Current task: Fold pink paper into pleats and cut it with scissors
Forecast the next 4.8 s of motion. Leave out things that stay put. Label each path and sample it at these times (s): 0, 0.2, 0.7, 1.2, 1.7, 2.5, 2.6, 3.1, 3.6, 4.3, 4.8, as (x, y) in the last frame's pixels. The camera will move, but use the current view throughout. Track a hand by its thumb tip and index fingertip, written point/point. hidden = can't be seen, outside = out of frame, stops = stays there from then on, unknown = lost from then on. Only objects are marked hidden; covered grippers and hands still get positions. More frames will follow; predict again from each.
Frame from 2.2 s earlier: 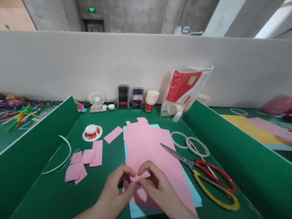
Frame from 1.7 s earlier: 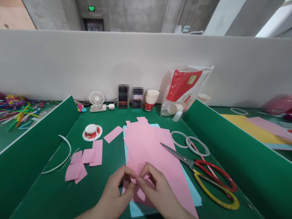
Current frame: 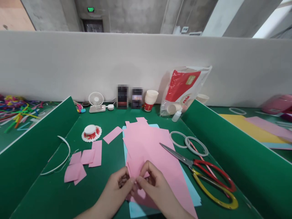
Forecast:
small pleated pink paper piece: (136, 168) (134, 166) (135, 167) (135, 167) (135, 168) (132, 165) (130, 163) (134, 168) (134, 167) (136, 172) (134, 170)
left hand: (139, 177)/(135, 184) (137, 173)/(133, 180) (134, 173)/(138, 173) (135, 173)/(139, 170) (133, 174)/(135, 180) (131, 169)/(134, 170) (130, 168)/(135, 167) (134, 173)/(133, 180) (134, 171)/(132, 179) (137, 181)/(140, 181) (134, 179)/(141, 172)
right hand: (137, 178)/(143, 178) (137, 174)/(141, 177) (140, 175)/(148, 178) (133, 181)/(131, 166) (135, 175)/(136, 182) (142, 167)/(144, 178) (142, 169)/(141, 166) (139, 175)/(139, 177) (137, 176)/(138, 178) (139, 184)/(141, 177) (143, 178)/(144, 170)

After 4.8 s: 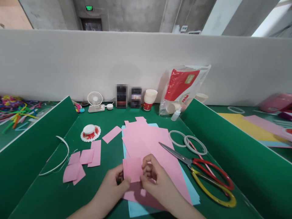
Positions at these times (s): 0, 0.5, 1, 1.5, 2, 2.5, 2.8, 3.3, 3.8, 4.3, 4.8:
small pleated pink paper piece: (133, 170) (130, 165) (131, 164) (130, 166) (130, 166) (131, 169) stops
left hand: (133, 178)/(140, 171) (130, 173)/(136, 169) (128, 169)/(123, 165) (130, 174)/(131, 179) (131, 174)/(133, 178) (131, 176)/(132, 181) (130, 175)/(132, 180) (130, 175)/(132, 178) (130, 177)/(132, 181) (131, 179)/(132, 181) (129, 180)/(128, 181)
right hand: (142, 178)/(143, 169) (139, 178)/(142, 157) (136, 173)/(135, 173) (136, 171)/(138, 177) (137, 171)/(137, 178) (136, 172)/(138, 179) (136, 172)/(138, 179) (138, 172)/(138, 179) (137, 174)/(138, 181) (137, 174)/(138, 179) (137, 179)/(134, 167)

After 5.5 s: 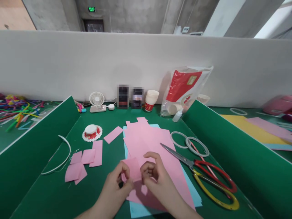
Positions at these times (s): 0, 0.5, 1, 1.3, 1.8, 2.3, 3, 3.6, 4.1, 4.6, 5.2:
small pleated pink paper piece: (132, 169) (135, 168) (140, 168) (142, 174) (136, 169) (124, 152) (134, 184) (137, 194) (137, 196) (140, 183) (135, 196)
left hand: (129, 179)/(126, 179) (132, 174)/(128, 159) (134, 173)/(129, 181) (133, 178)/(129, 185) (129, 175)/(124, 182) (121, 160)/(118, 167) (129, 166)/(128, 175) (133, 181)/(128, 186) (133, 184)/(131, 188) (129, 170)/(127, 174) (134, 178)/(134, 187)
right hand: (146, 173)/(146, 157) (137, 175)/(141, 180) (136, 175)/(138, 179) (138, 182)/(138, 183) (141, 177)/(138, 177) (146, 167)/(144, 169) (138, 175)/(144, 183) (138, 177)/(139, 180) (141, 183)/(140, 186) (146, 170)/(147, 173) (137, 182)/(139, 185)

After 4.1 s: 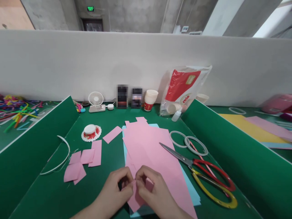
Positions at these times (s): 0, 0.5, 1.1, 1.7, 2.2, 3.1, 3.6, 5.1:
small pleated pink paper piece: (136, 196) (139, 183) (133, 196) (126, 173) (137, 165) (137, 167) stops
left hand: (131, 184)/(130, 188) (127, 170)/(126, 174) (133, 178)/(133, 187) (121, 159)/(122, 165) (127, 166)/(128, 165) (132, 177)/(134, 177) (132, 179)/(134, 179) (134, 176)/(130, 184)
right hand: (140, 183)/(139, 185) (145, 169)/(146, 173) (136, 181)/(137, 184) (139, 170)/(138, 172) (140, 169)/(137, 168) (137, 175)/(136, 177) (137, 175)/(140, 181) (136, 175)/(138, 179)

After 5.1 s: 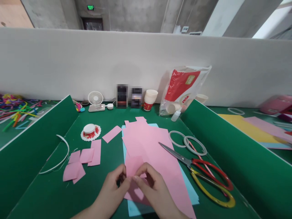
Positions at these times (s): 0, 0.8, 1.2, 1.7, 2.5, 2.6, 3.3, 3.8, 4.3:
left hand: (134, 175)/(129, 184) (134, 176)/(138, 176) (132, 174)/(138, 172) (133, 172)/(139, 168) (133, 171)/(137, 173) (134, 171)/(138, 174) (134, 174)/(137, 179) (131, 171)/(132, 177) (134, 173)/(137, 178)
right hand: (135, 175)/(138, 178) (135, 174)/(146, 179) (136, 171)/(143, 168) (137, 171)/(144, 166) (135, 167)/(143, 182) (134, 169)/(143, 182) (133, 176)/(136, 183) (145, 172)/(146, 173) (131, 179)/(129, 181)

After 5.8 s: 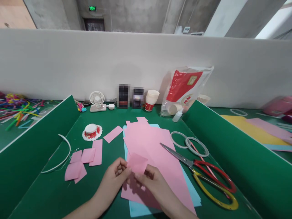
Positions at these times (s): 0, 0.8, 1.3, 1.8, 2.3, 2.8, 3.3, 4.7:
small pleated pink paper piece: (137, 164) (136, 172) (136, 186) (136, 187) (136, 186) (135, 181) (135, 186) (136, 184)
left hand: (134, 166)/(128, 170) (134, 171)/(129, 178) (135, 172)/(134, 181) (131, 178)/(133, 186) (129, 183)/(129, 190) (131, 173)/(133, 176) (129, 185)/(130, 189) (134, 171)/(133, 178)
right hand: (134, 171)/(135, 176) (137, 173)/(137, 177) (135, 173)/(139, 180) (138, 175)/(137, 182) (143, 174)/(143, 182) (141, 169)/(140, 175) (141, 177)/(141, 185) (137, 169)/(142, 178)

